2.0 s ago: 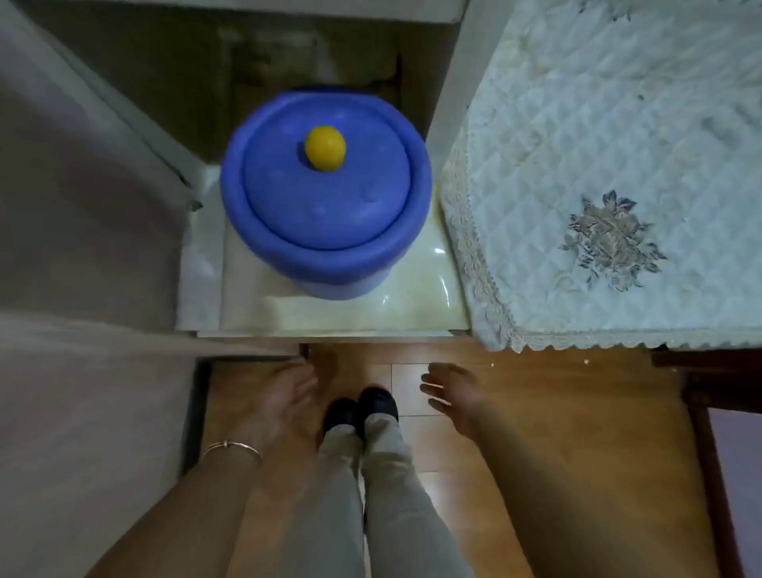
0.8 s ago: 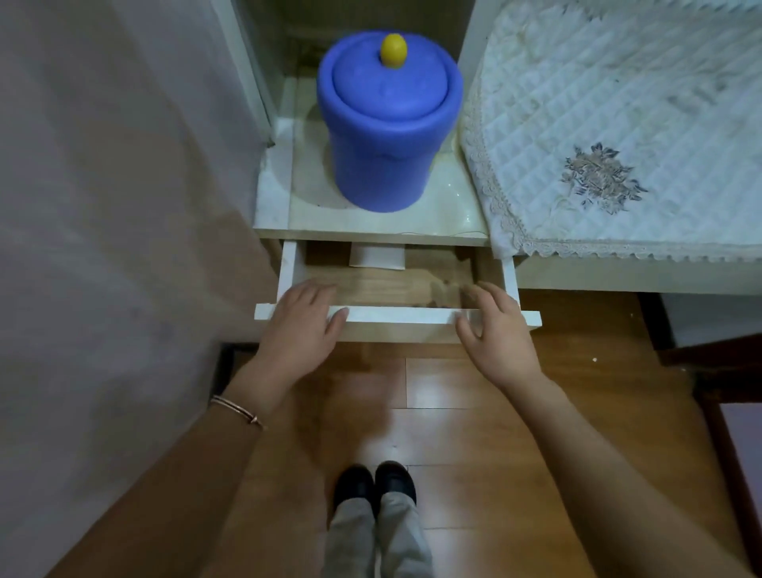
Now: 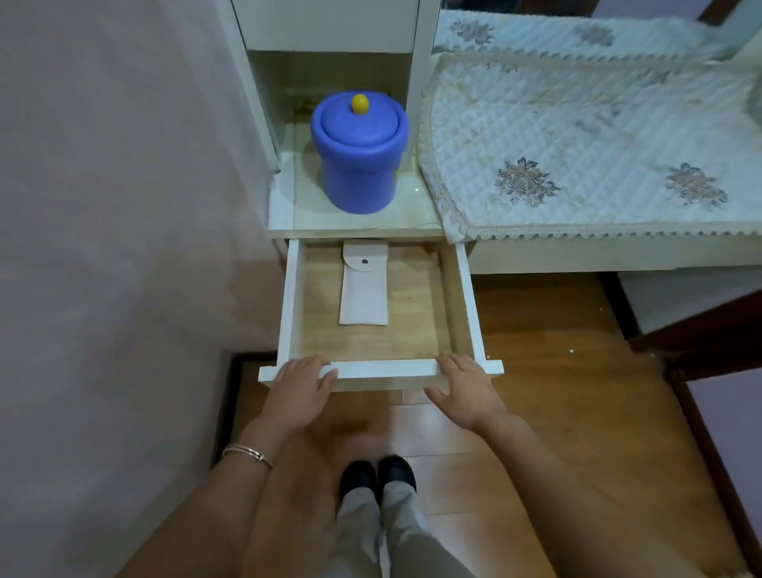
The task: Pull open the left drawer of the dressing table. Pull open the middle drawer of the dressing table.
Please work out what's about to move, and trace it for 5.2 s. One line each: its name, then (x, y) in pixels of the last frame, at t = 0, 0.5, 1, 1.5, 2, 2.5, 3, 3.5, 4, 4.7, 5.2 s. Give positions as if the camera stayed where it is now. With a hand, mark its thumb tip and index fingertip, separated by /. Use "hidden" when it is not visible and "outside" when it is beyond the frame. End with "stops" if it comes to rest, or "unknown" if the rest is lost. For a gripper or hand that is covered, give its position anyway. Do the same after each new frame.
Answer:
wide white drawer: (577, 255) (577, 255) (577, 255) (577, 255) (577, 255) (577, 255) (566, 269) (576, 281) (617, 281) (597, 308) (595, 323)
right hand: (428, 381)/(437, 351) (492, 543)/(483, 549) outside (755, 492)/(758, 505) (738, 424)/(739, 434) (672, 304)/(671, 310) (619, 277)/(626, 269) (650, 315)/(636, 311) (729, 306)/(715, 286) (742, 366)/(726, 351) (759, 397)/(740, 372)

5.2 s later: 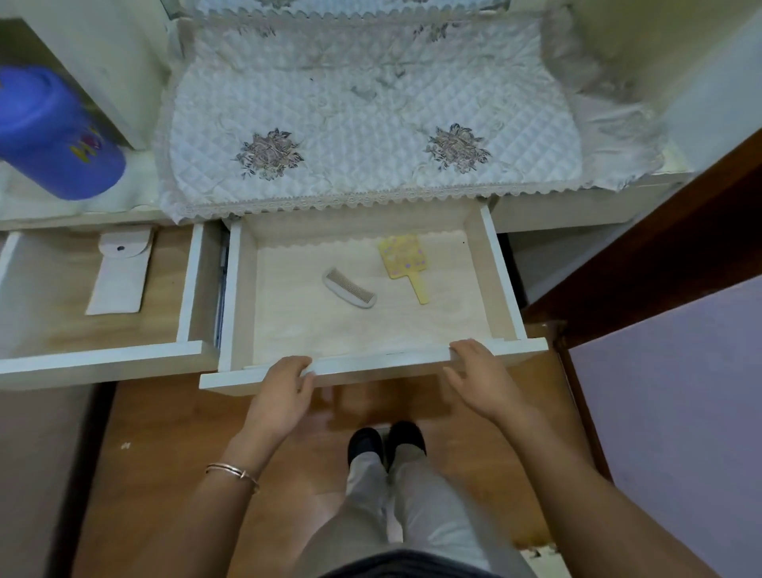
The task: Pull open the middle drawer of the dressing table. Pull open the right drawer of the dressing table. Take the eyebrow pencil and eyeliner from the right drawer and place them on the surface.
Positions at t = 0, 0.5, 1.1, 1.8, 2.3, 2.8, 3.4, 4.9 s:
small white drawer with wooden bottom: (571, 210) (571, 210) (571, 210) (571, 210) (610, 209) (575, 230) (619, 214) (608, 251)
left hand: (308, 371)/(308, 357) (371, 466)/(374, 478) (544, 423)/(543, 428) (573, 299)/(577, 305) (516, 234)/(525, 231) (528, 260)/(538, 250) (588, 235)/(557, 237) (586, 266)/(577, 271)
right hand: (447, 365)/(450, 340) (583, 534)/(588, 541) (751, 495)/(737, 500) (686, 310)/(677, 310) (593, 227)/(590, 223) (606, 250)/(603, 246) (658, 228)/(652, 222) (665, 265)/(665, 276)

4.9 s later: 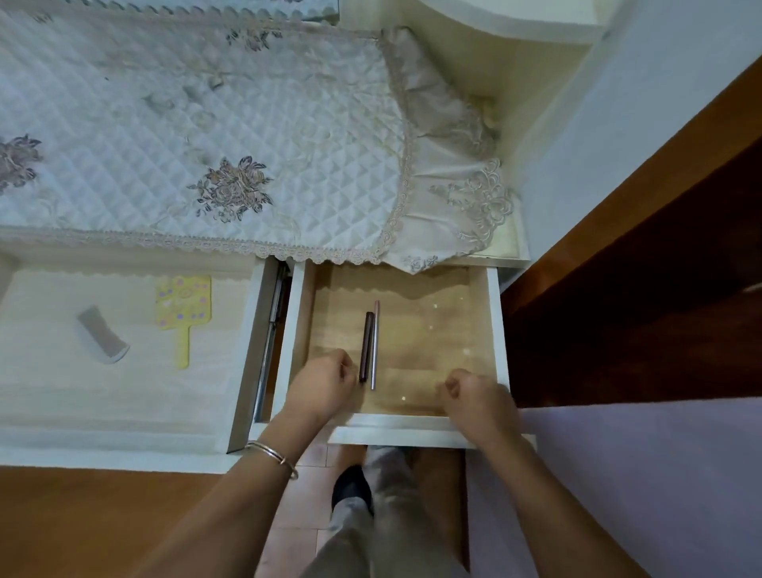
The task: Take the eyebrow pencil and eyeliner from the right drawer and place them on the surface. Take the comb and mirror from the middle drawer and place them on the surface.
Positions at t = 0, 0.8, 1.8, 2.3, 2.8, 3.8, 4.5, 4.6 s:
black eyeliner pen: (366, 347) (356, 330) (316, 313) (301, 151) (304, 165) (308, 170) stops
slim pink-silver eyebrow pencil: (375, 346) (375, 346) (351, 338) (364, 198) (351, 180) (348, 174) stops
left hand: (350, 362)/(348, 364) (356, 354)/(347, 352) (323, 323)/(318, 325) (302, 175)/(301, 175) (310, 169)/(297, 170) (96, 387)/(94, 375) (121, 337)/(90, 327) (119, 338)/(92, 331)
right hand: (443, 380)/(447, 391) (368, 333)/(375, 336) (336, 327)/(349, 338) (356, 194)/(358, 182) (345, 165)/(352, 163) (220, 326)/(220, 305) (169, 348)/(197, 338) (169, 348)/(196, 341)

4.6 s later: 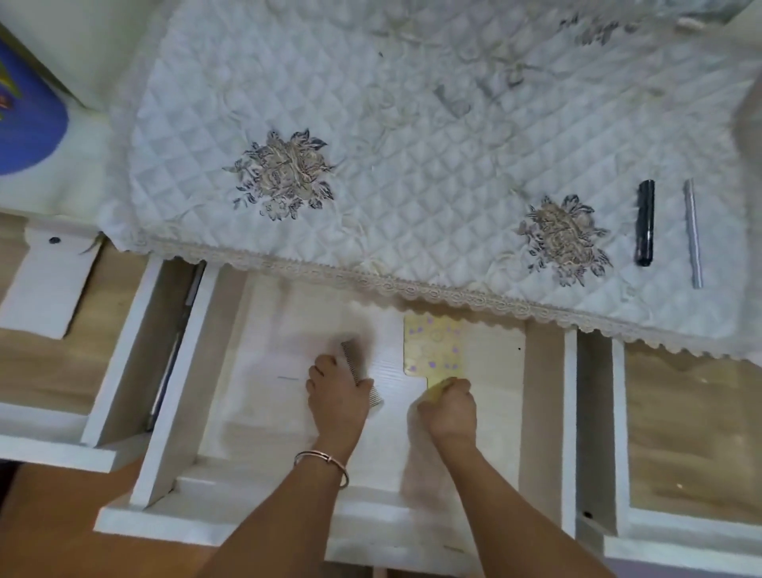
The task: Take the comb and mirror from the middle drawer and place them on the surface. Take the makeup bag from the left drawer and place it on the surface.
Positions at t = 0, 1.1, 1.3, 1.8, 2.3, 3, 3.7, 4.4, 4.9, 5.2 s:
small white comb: (357, 375) (398, 242) (483, 184) (539, 193) stops
yellow hand mirror: (432, 349) (490, 317) (605, 205) (608, 183) (619, 184) (569, 175) stops
cream makeup pouch with snap: (48, 280) (48, 280) (48, 280) (48, 280) (48, 280) (48, 280) (48, 280) (23, 283) outside (149, 169)
left hand: (371, 383)/(333, 367) (385, 254)/(388, 231) (489, 179)/(489, 167) (548, 188)/(532, 171) (498, 232)/(496, 218) outside outside outside outside outside/(57, 217)
right hand: (432, 402)/(451, 393) (504, 398)/(516, 395) (583, 274)/(590, 267) (607, 227)/(612, 220) (606, 244)/(606, 231) (237, 465)/(245, 423) outside/(36, 316) (10, 288)/(60, 286) outside (144, 187)/(173, 189)

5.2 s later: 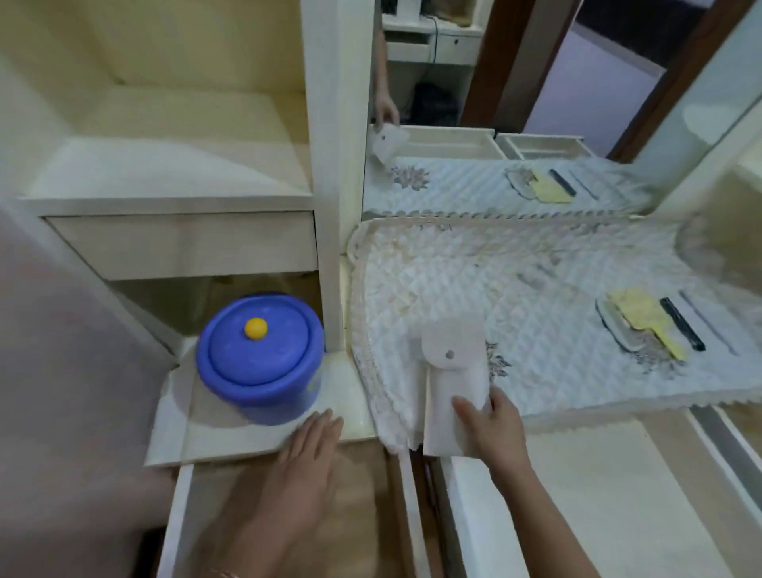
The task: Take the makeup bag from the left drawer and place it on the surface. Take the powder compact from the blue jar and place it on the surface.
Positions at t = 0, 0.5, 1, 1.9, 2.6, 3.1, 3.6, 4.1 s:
cream makeup pouch with snap: (455, 386) (446, 349) (452, 335) stops
blue jar lid with yellow knob: (257, 342) (257, 342) (257, 342) (255, 342) (359, 344) (379, 353) (261, 340) (257, 339)
round white powder compact: hidden hidden hidden hidden (277, 356) (283, 346) (174, 361) (171, 371)
left hand: (327, 487)/(341, 440) (328, 488)/(339, 443) (317, 521)/(333, 458) (241, 393)/(203, 328) (268, 370)/(268, 340) (273, 367)/(269, 338) (195, 383)/(169, 336) (191, 386)/(166, 336)
right hand: (454, 399)/(462, 394) (423, 376)/(437, 345) (436, 366)/(448, 339) (244, 335)/(260, 318) (372, 333)/(364, 332) (390, 341)/(385, 339) (258, 327)/(267, 316) (249, 337)/(260, 309)

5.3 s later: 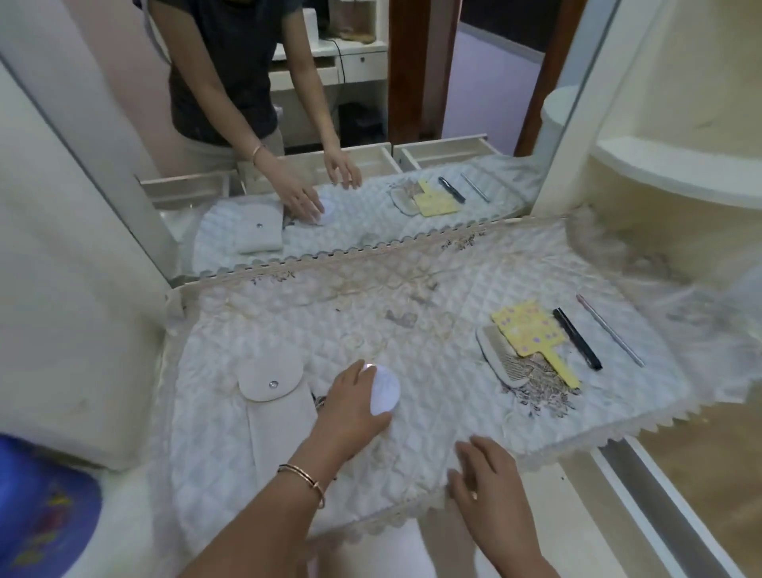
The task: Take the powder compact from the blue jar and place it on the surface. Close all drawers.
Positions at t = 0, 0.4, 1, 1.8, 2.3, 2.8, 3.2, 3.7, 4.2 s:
small white drawer with wooden bottom: (179, 571) (179, 571) outside outside outside outside outside stops
wide white drawer: (500, 530) (500, 530) (500, 530) (500, 530) (500, 530) (500, 530) (500, 530) outside outside
left hand: (391, 405)/(375, 356) (371, 460)/(364, 412) outside outside outside outside outside outside outside
right hand: (451, 480)/(455, 458) (455, 473)/(461, 454) outside outside outside/(143, 569) outside outside outside outside

